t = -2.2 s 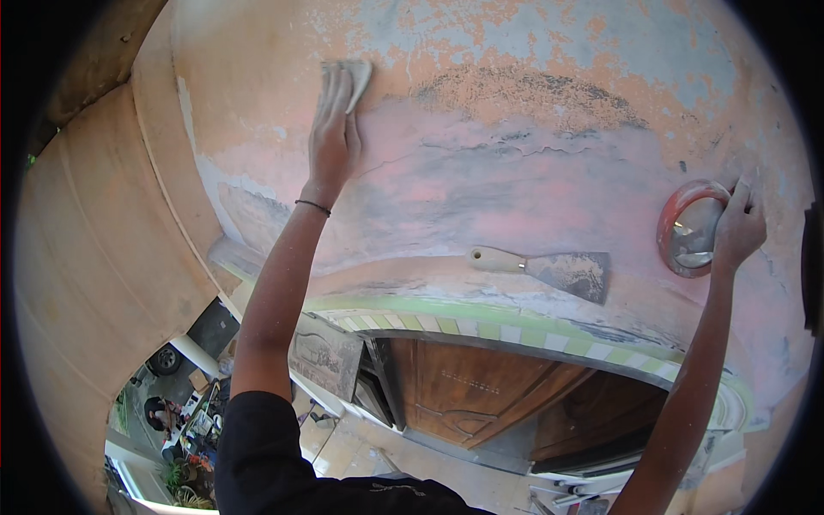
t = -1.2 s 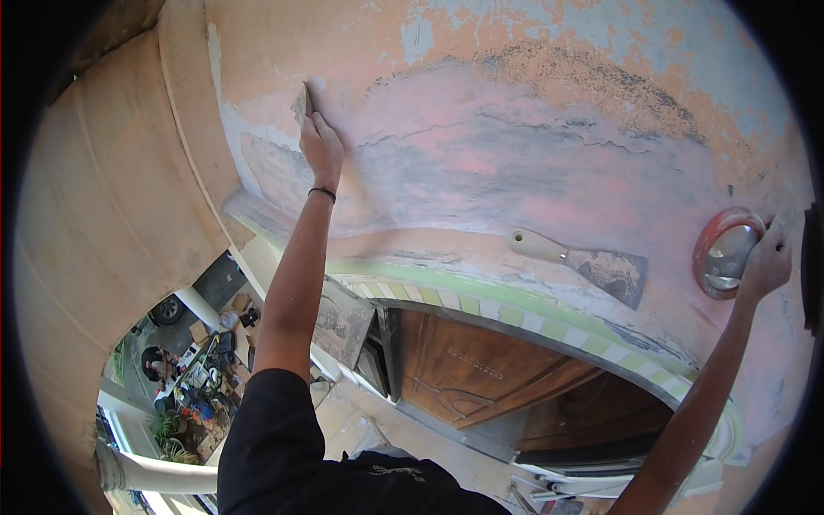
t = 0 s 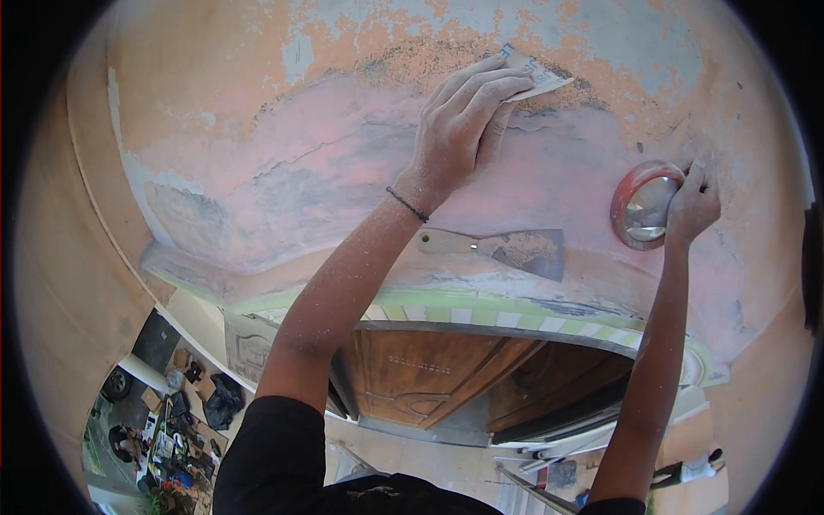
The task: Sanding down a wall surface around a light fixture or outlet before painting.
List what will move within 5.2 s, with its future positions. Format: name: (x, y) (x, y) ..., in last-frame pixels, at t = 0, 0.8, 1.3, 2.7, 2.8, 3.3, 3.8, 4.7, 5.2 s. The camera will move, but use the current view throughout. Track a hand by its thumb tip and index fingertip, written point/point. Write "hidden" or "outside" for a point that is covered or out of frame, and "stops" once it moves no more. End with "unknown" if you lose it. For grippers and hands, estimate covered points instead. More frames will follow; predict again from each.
folded sheet of sandpaper: (532, 75) (662, 71) (633, 23) (372, 17) (359, 23) (304, 53) (275, 89) (265, 105) outside
left hand: (510, 108)/(523, 88) (553, 160)/(556, 125) (618, 197)/(622, 179) (627, 221)/(636, 204) (630, 222)/(640, 205) (609, 225)/(620, 205) (607, 222)/(618, 205) (610, 233)/(614, 212) (622, 225)/(635, 198)
right hand: (697, 161)/(686, 171) (653, 87)/(662, 92) (629, 42)/(633, 19) (409, 49)/(377, 32) (429, 6)/outside (331, 63)/(306, 58) (294, 71)/(281, 73) (288, 110)/(275, 112) (292, 1)/(280, 5)

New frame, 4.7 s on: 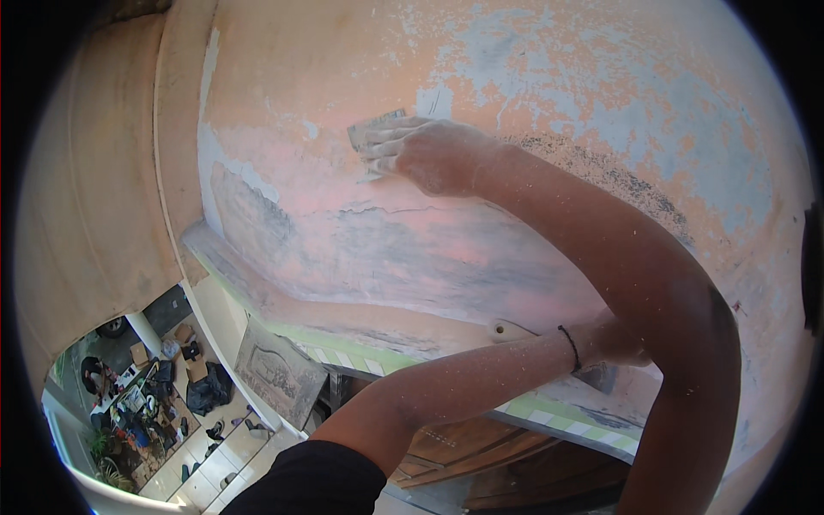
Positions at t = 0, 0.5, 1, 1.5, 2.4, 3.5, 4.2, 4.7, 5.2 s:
folded sheet of sandpaper: (375, 139) (410, 21) hidden hidden (384, 64) hidden (440, 183) (464, 118) (593, 62)
left hand: (656, 352)/(662, 332) (669, 348)/(685, 324) (671, 351)/(687, 329) (660, 345)/(672, 324) (661, 349)/(678, 323) (670, 340)/(685, 329) (660, 343)/(674, 326) (667, 342)/(677, 327) (671, 346)/(681, 334)
right hand: (397, 154)/(381, 150) (435, 42)/(419, 40) (411, 57)/(394, 54) (393, 84)/(386, 79) (402, 64)/(395, 59) outside (476, 193)/(445, 186) (510, 148)/(483, 135) (612, 85)/(588, 61)

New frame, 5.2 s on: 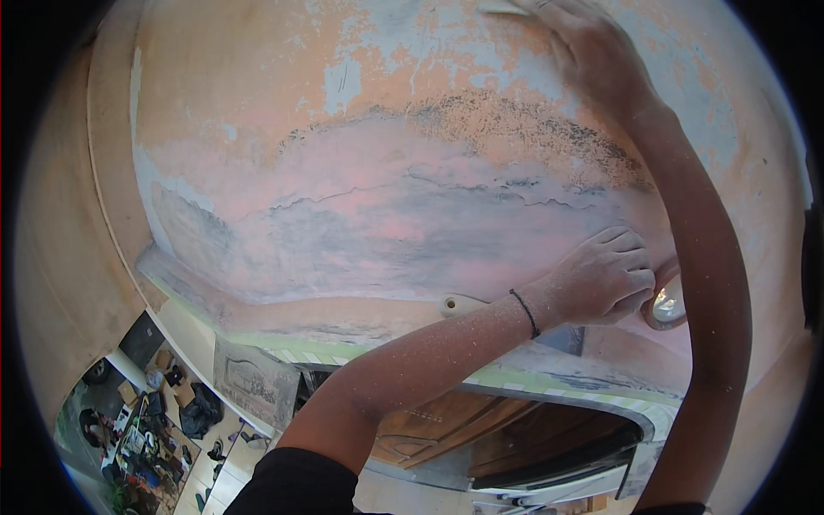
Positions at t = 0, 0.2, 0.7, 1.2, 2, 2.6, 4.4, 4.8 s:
folded sheet of sandpaper: (505, 6) (424, 61) (402, 139) (409, 129) (354, 168) (390, 38) hidden (562, 53)
left hand: (635, 294)/(645, 281) (627, 289)/(632, 277) (630, 290)/(633, 281) (629, 291)/(631, 281) (618, 285)/(624, 272) (622, 284)/(629, 272) (624, 292)/(629, 282) (624, 298)/(627, 287)
right hand: (528, 27)/(499, 7) (477, 94)/(457, 80) (450, 130)/(416, 115) (462, 115)/(423, 96) (385, 159)/(365, 149) (425, 58)/(392, 50) (641, 45)/(621, 24) (609, 96)/(586, 63)

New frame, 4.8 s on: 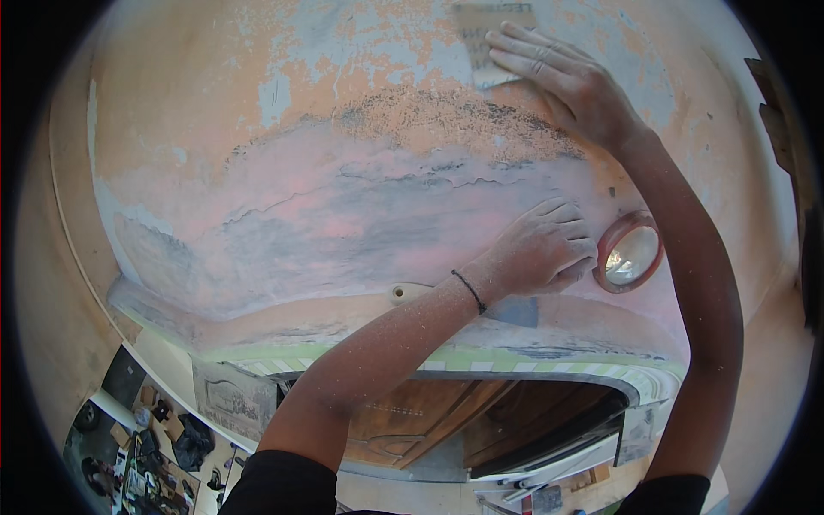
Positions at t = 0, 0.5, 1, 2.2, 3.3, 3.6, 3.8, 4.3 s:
folded sheet of sandpaper: (493, 41) (656, 28) (661, 40) (672, 87) (630, 114) (701, 81) (581, 132) (549, 128)
right hand: (544, 76)/(517, 48) (636, 54)/(625, 29) (645, 57)/(634, 34) (675, 125)/(667, 100) (641, 169)/(632, 138) (696, 103)/(690, 79) (614, 160)/(598, 129) (595, 167)/(573, 140)

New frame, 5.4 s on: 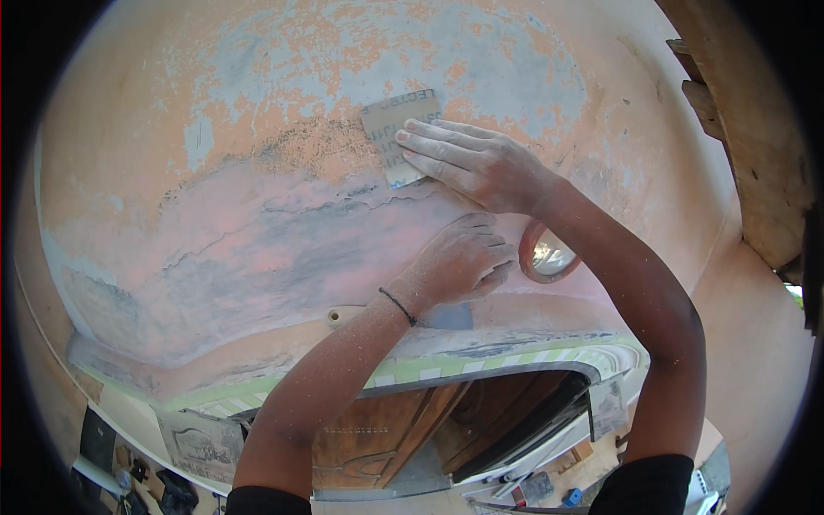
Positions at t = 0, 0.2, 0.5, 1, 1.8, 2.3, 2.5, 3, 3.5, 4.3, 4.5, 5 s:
folded sheet of sandpaper: (402, 134) (625, 46) (375, 191) (513, 208) (397, 125) (164, 83) (167, 56) outside (343, 2) (560, 121) outside hidden
left hand: (506, 269)/(499, 264) (517, 275)/(513, 269) (499, 266)/(497, 253) (515, 218)/(497, 164) (402, 148)/(402, 93) (224, 70)/(207, 43) (296, 60)/(295, 16) outside (443, 31)/outside (566, 125)/(586, 103) outside (544, 93)/(562, 75)
right hand: (449, 150)/(419, 129) (617, 64)/(611, 49) (428, 184)/(397, 159) (558, 214)/(544, 200) (583, 197)/(582, 200) (573, 181)/(575, 198) (576, 187)/(580, 202) (572, 182)/(575, 199) (570, 188)/(575, 203) (577, 177)/(570, 199) (571, 171)/(561, 191) (576, 175)/(568, 194)

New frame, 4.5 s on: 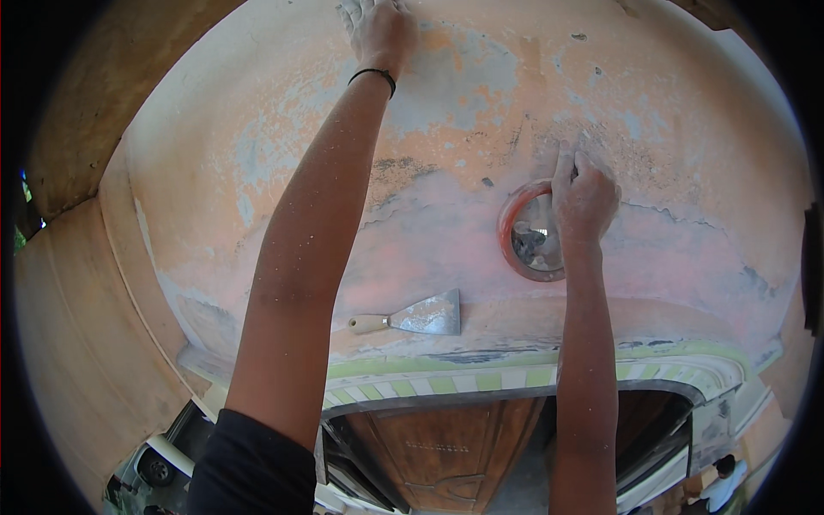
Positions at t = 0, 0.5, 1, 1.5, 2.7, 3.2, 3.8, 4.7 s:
folded sheet of sandpaper: (350, 18) hidden hidden hidden hidden (380, 226) (338, 273) hidden
left hand: (424, 10)/outside (497, 82)/(508, 56) (499, 155)/(534, 133) (427, 35)/(429, 13) (341, 194)/(349, 161) (374, 223)/(383, 186) (335, 261)/(333, 226) (299, 212)/(283, 182)
right hand: (569, 149)/(573, 175) (576, 152)/(583, 176) (579, 155)/(582, 180) (569, 152)/(572, 173) (583, 154)/(586, 178) (583, 152)/(586, 177) (587, 148)/(593, 167) (592, 149)/(597, 164)

